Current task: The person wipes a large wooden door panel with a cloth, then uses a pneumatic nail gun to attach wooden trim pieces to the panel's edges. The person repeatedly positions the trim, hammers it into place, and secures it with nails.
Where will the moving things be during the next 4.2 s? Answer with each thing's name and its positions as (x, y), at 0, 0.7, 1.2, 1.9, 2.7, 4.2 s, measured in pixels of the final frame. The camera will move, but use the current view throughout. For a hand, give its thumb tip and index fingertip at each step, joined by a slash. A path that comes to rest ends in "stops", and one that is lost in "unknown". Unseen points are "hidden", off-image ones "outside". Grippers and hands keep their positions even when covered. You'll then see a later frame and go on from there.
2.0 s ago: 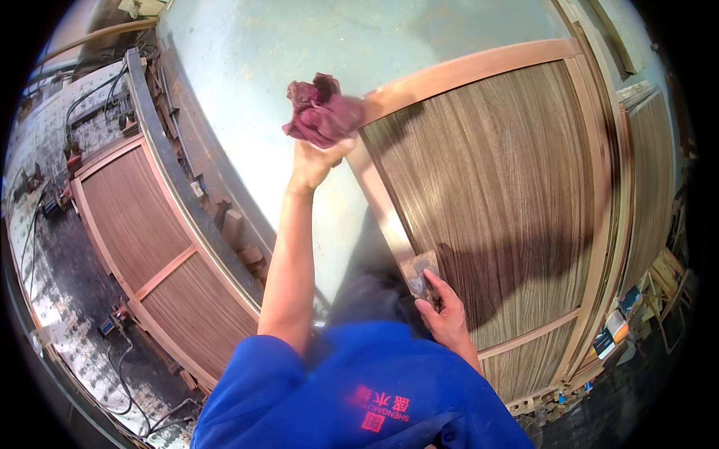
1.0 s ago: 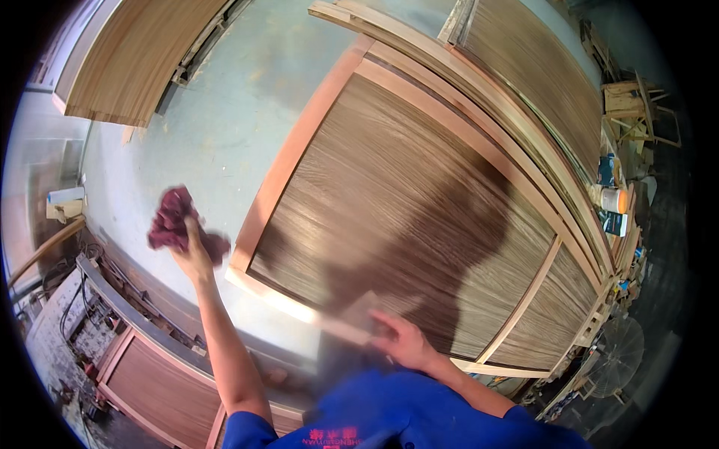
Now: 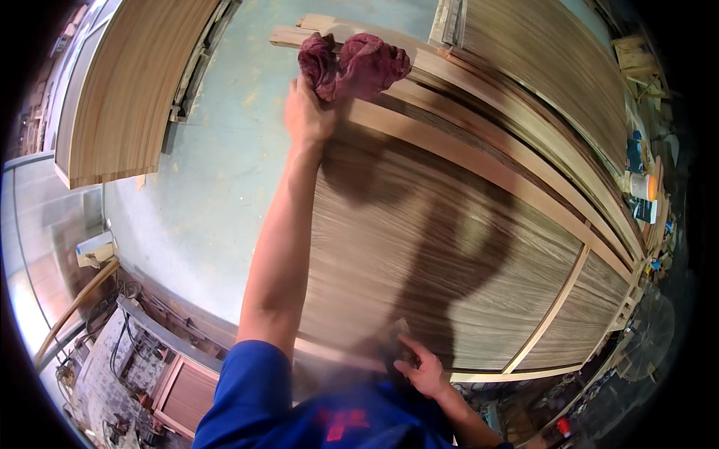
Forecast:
maroon cloth: (351, 65) (308, 59) (211, 294) (242, 345) (567, 394) (636, 292)
flat metal scraper: (395, 337) (400, 321) (357, 111) (376, 217) hidden hidden
left hand: (344, 97)/(314, 70) (305, 77)/(295, 67) (200, 301)/(206, 286) (249, 377)/(236, 351) (536, 434)/(544, 428) unknown
right hand: (396, 364)/(402, 339) (403, 353)/(410, 323) (376, 136)/(365, 103) (393, 241)/(379, 205) (567, 410)/(566, 407) (602, 347)/(607, 341)

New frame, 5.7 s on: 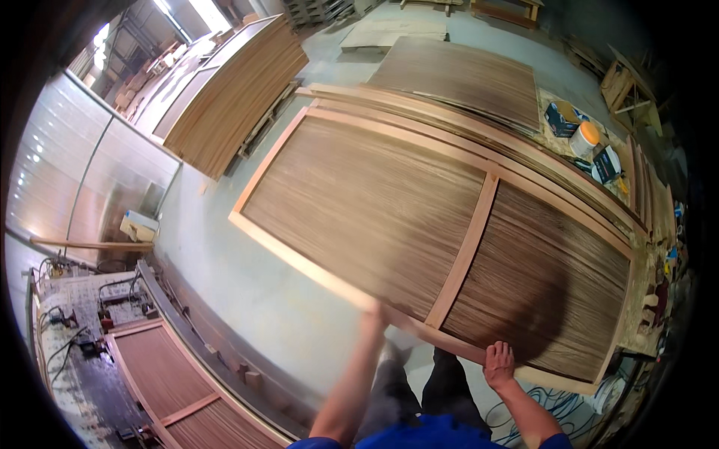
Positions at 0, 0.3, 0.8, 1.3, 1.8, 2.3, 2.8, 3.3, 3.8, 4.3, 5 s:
framed wooden door panel: (433, 230) (440, 248) (453, 218) (426, 253) (443, 243) (425, 257) (419, 253) (462, 270) (470, 270) (509, 264) (566, 274)
left hand: (377, 301)/(384, 309) (369, 318)/(376, 326) (329, 162)/(360, 156) (378, 201)/(393, 206) (330, 294)/(346, 289) (342, 304)/(350, 307) (319, 299)/(334, 299) (422, 267)/(423, 276) (404, 268)/(393, 274) (446, 280)/(440, 274) (598, 331)/(599, 326)
right hand: (485, 365)/(490, 352) (549, 390)/(557, 375) (684, 267)/(670, 256) unknown

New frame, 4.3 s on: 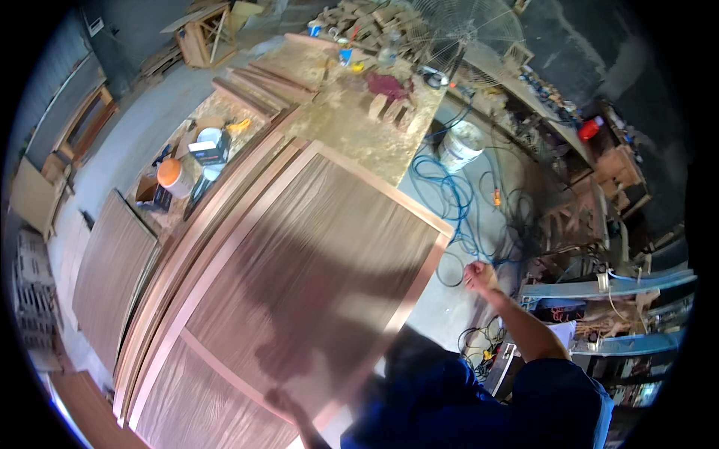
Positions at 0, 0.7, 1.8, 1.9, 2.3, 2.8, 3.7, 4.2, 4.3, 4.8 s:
framed wooden door panel: (275, 314) (289, 279) (290, 297) stops
pneumatic orbital sander with yellow pad: (434, 79) (434, 79) (362, 148) (338, 161) (321, 150) (309, 151) (340, 159) (349, 161) (333, 155) (317, 152)
left hand: (279, 390)/(274, 391) (380, 199)/(375, 195) (291, 205)/(269, 198) (285, 210)/(262, 209) stops
right hand: (468, 267)/(465, 273) (445, 96)/(446, 85) (368, 152)/(358, 138) (345, 167)/(333, 155) (322, 152)/(312, 144) (312, 155)/(301, 147) (346, 168)/(333, 158) (361, 174)/(347, 168) (341, 162)/(329, 155) (324, 156)/(311, 148)

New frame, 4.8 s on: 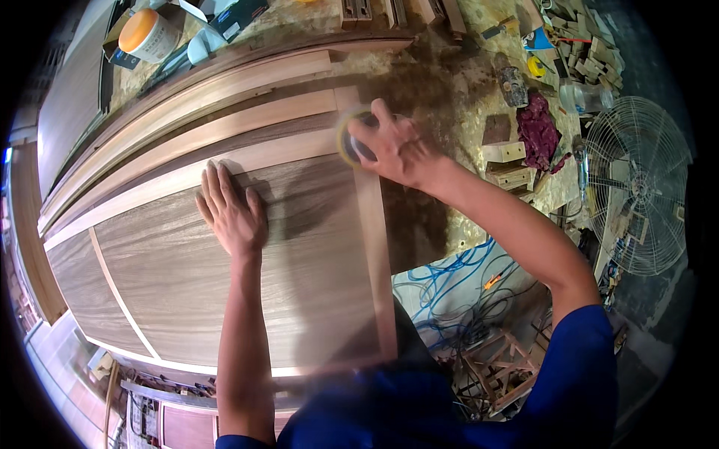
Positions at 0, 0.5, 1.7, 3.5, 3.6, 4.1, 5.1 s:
pneumatic orbital sander with yellow pad: (362, 139) (378, 183) (215, 410) (48, 245) (46, 242) (47, 241) (57, 282)
right hand: (364, 155)/(357, 128) (378, 203)/(372, 177) (221, 413)/(205, 403) (49, 246)/(44, 239) (48, 245)/(44, 238) (49, 244)/(44, 237) (59, 287)/(55, 279)

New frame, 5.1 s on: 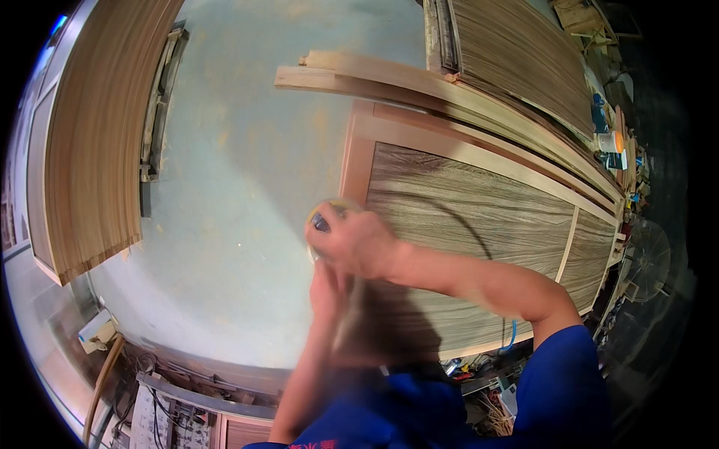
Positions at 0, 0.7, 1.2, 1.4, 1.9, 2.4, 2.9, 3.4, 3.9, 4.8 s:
pneumatic orbital sander with yellow pad: (333, 227) (393, 105) (479, 289) (472, 309) (463, 365) (504, 400) (551, 384) (600, 341) (627, 249) (631, 239)
pneumatic nail gun: hidden hidden hidden hidden hidden hidden (625, 247) (625, 247) (625, 247) (625, 262)
left hand: (344, 267)/(332, 253) (344, 257)/(322, 240) (357, 134)/(340, 123) (345, 151)/(336, 135) (354, 131)/(314, 120) (302, 305)/(296, 305) (539, 288)/(540, 282) (587, 273)/(594, 261) (590, 272)/(596, 259) (614, 220)/(611, 217)
right hand: (329, 241)/(319, 215) (392, 109)/(398, 82) (463, 295)/(480, 271) (455, 316)/(472, 294) (451, 363)/(469, 345) (482, 396)/(497, 387) (531, 386)/(540, 377) (587, 346)/(592, 337) (614, 247)/(619, 243) (620, 261)/(620, 261)

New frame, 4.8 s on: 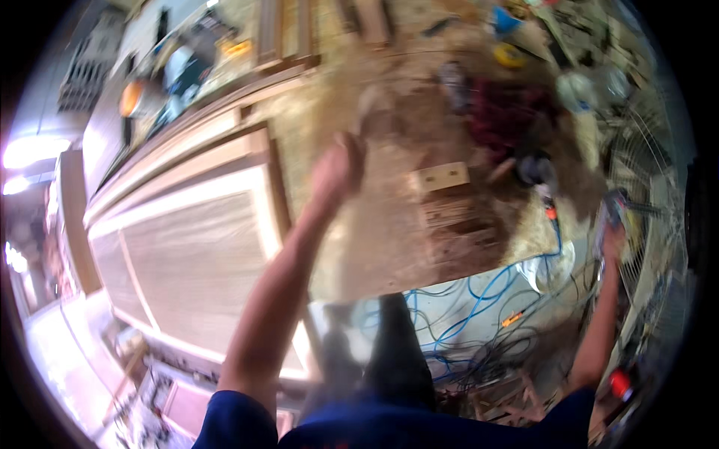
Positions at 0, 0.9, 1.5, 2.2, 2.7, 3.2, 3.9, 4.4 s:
pneumatic orbital sander with yellow pad: (536, 171) (536, 171) (543, 192) (155, 158) (289, 283) (548, 177) (500, 232) (335, 355)
pneumatic nail gun: (612, 216) (335, 243) (339, 249) stops
thin wood chisel: hidden (248, 388) (267, 400) (280, 395) (272, 373) (268, 359) (231, 369) (254, 352)
left hand: (349, 151)/(336, 151) (261, 403)/(266, 398) (278, 411)/(286, 410) (295, 408)/(304, 404) (283, 394)/(291, 389) (274, 385)/(284, 381) (238, 389)/(237, 377) (214, 357)/(213, 340)
right hand: (599, 214)/(605, 211) (392, 225)/(401, 216) (547, 193)/(560, 168) (172, 134)/(186, 111) (344, 255)/(352, 217) (542, 168)/(560, 154) (350, 269)/(339, 248) (255, 357)/(254, 357)

